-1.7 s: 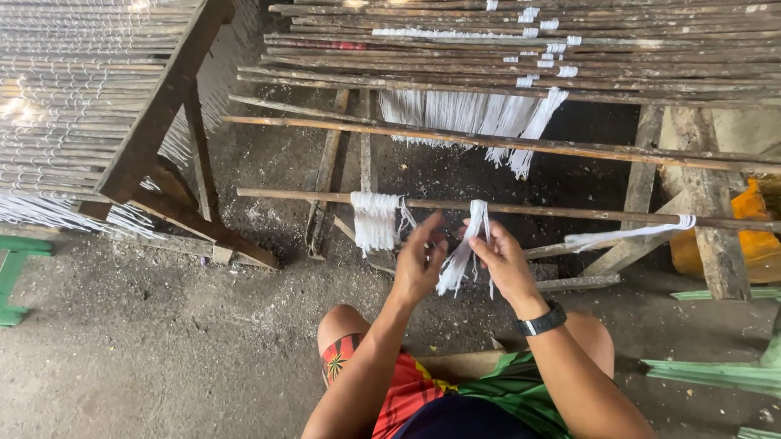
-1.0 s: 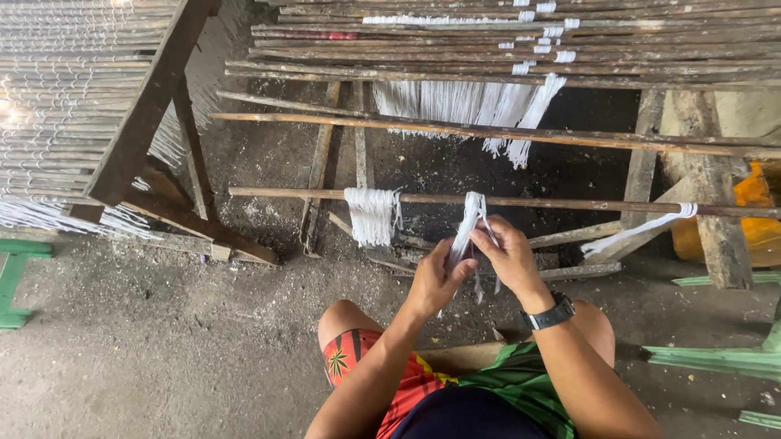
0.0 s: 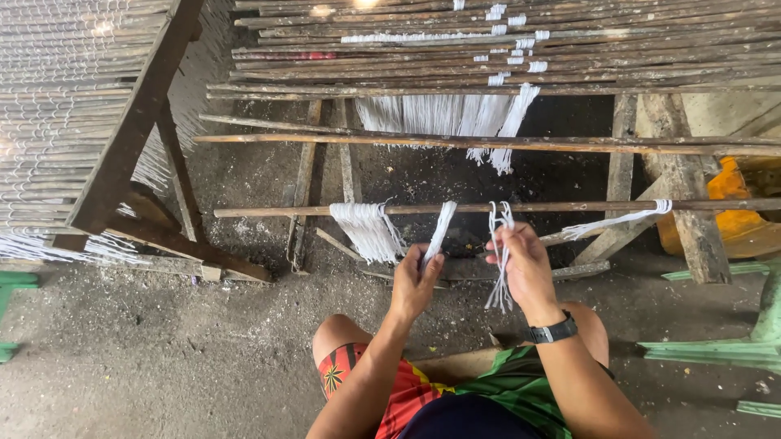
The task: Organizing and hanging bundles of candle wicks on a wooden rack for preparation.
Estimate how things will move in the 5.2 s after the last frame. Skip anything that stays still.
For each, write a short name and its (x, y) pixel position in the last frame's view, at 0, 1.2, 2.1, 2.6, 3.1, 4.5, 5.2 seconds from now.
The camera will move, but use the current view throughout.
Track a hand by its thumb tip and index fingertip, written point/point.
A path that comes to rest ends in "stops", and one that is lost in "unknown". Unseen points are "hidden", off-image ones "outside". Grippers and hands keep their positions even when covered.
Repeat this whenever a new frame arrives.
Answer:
bundle of white candle wicks: (439, 234) (454, 221) (454, 221) (454, 221) (451, 252) (456, 259) (462, 255)
thin bunch of white candle wicks: (500, 248) (495, 238) (518, 250) (503, 243) (483, 228) (487, 216) (533, 236)
left hand: (440, 258)/(437, 255) (479, 253)/(480, 245) (450, 249)/(458, 250) (475, 289)/(477, 286) (449, 241)/(442, 233) (450, 266)/(460, 270) (448, 267)/(456, 268)
right hand: (507, 230)/(504, 233) (492, 259)/(486, 258) (522, 244)/(520, 236) (481, 246)/(478, 231) (450, 235)/(451, 226) (498, 245)/(505, 230) (530, 244)/(533, 237)

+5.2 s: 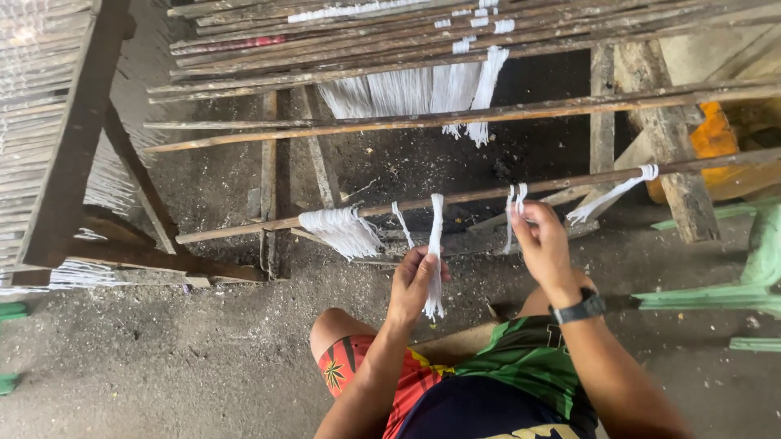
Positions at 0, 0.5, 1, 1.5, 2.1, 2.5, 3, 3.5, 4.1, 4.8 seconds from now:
bundle of white candle wicks: (434, 250) (442, 253) (453, 251) (447, 244) (455, 239) (449, 239) (446, 240) (451, 220) (454, 242) (438, 246)
thin bunch of white candle wicks: (515, 210) (496, 207) (506, 206) stops
left hand: (430, 253)/(440, 252) (445, 277)/(442, 273) (451, 278)/(446, 279) (450, 268)/(445, 260) (439, 256)/(440, 261) (454, 295)/(446, 285) (445, 233)/(450, 219) (427, 220)/(428, 222) (429, 258)/(419, 244) (438, 263)/(443, 270)
right hand: (513, 218)/(515, 210) (489, 240)/(511, 211) (452, 267)/(454, 260) (458, 268)/(458, 262) (470, 259)/(460, 257) (462, 258)/(453, 242) (478, 247)/(458, 263) (494, 234)/(486, 249) (478, 264)/(469, 263) (458, 274)/(461, 266)

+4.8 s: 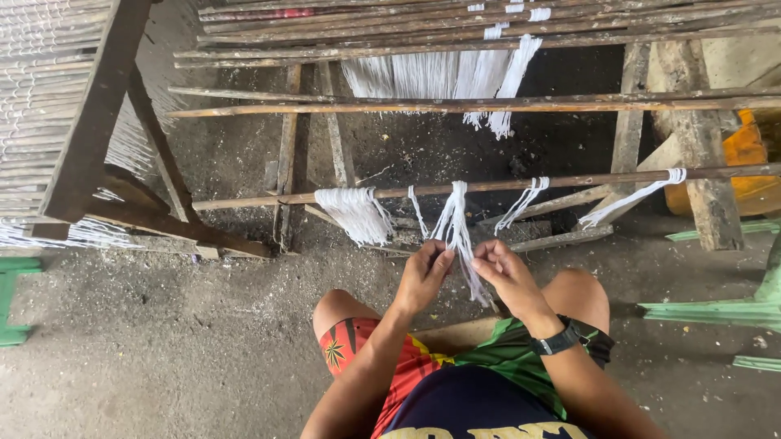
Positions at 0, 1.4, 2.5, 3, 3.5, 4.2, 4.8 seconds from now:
bundle of white candle wicks: (458, 234) (500, 225) (501, 205) (494, 240) (488, 207) (489, 222) (488, 227)
left hand: (450, 254)/(454, 262) (428, 248)/(417, 238) (458, 220)/(466, 221) (478, 253)/(481, 241) (453, 230)/(468, 241) (470, 245)/(470, 246) (471, 258)/(472, 258)
right hand: (470, 267)/(473, 260) (510, 233)/(501, 211) (508, 211)/(498, 203) (492, 231)/(485, 228) (515, 218)/(500, 224) (479, 235)/(479, 231) (478, 242)/(478, 235)

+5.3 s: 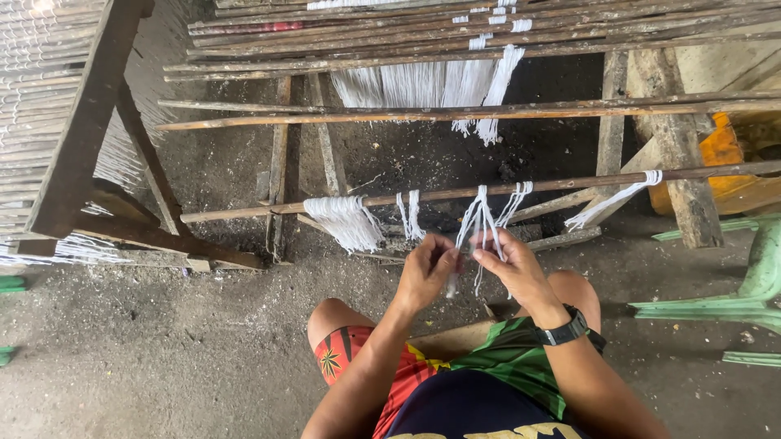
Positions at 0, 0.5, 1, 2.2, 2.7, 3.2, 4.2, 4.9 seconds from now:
bundle of white candle wicks: (478, 224) (480, 217) (481, 211) (447, 216) (447, 215) (447, 216) (447, 219) (446, 223)
thin bunch of white candle wicks: (514, 201) (514, 201) (514, 201) (514, 201) (507, 214) (509, 223) (579, 229) hidden
left hand: (457, 255)/(458, 254) (443, 246)/(451, 253) (438, 239)/(443, 247) (449, 230)/(453, 236) (448, 234)/(453, 241) (450, 233)/(454, 240) (451, 232)/(456, 240) (439, 252)/(446, 255)
right hand: (474, 252)/(472, 238) (498, 236)/(488, 238) (509, 232)/(502, 225) (481, 245)/(480, 236) (508, 210)/(507, 201) (523, 215)/(517, 207) (615, 192)/(601, 202) (459, 266)/(448, 267)

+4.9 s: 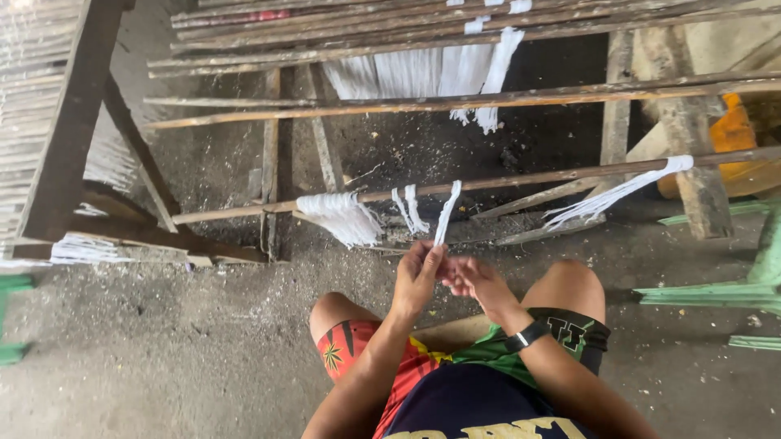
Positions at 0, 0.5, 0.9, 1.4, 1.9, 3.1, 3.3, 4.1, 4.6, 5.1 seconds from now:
bundle of white candle wicks: (445, 217) (458, 225) (459, 219) (462, 207) (467, 212) (472, 227) (470, 230) (461, 231) (459, 226) (461, 220)
left hand: (438, 247)/(446, 250) (454, 254)/(452, 255) (447, 260)/(444, 262) (452, 234)/(453, 228) (472, 263)/(473, 255) (468, 241)/(464, 237) (463, 240)/(464, 240) (454, 249)/(455, 241) (456, 267)/(453, 270) (458, 263)/(450, 267)
right hand: (460, 260)/(449, 261) (455, 237)/(457, 231) (478, 221)/(474, 218) (485, 216)/(482, 213) (467, 228)/(458, 226) (478, 246)/(471, 242) (474, 251)/(469, 248) (470, 243)/(462, 238) (449, 257)/(445, 245) (448, 247)/(444, 241)

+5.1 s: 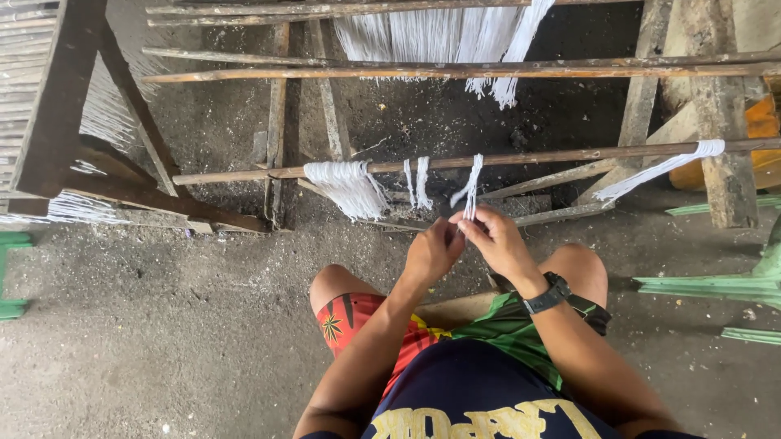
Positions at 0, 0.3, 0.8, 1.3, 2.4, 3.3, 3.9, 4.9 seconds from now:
left hand: (465, 239)/(455, 243) (469, 232)/(461, 237) (456, 238)/(458, 242) (459, 237)/(458, 243) (445, 246)/(446, 232) (455, 243)/(455, 237) (467, 241)/(463, 241) (443, 260)/(448, 262)
right hand: (457, 222)/(453, 216) (460, 216)/(459, 207) (476, 234)/(471, 218) (466, 243)/(462, 228) (470, 230)/(456, 222) (463, 261)/(459, 255) (466, 227)/(465, 222) (471, 225)/(460, 218)

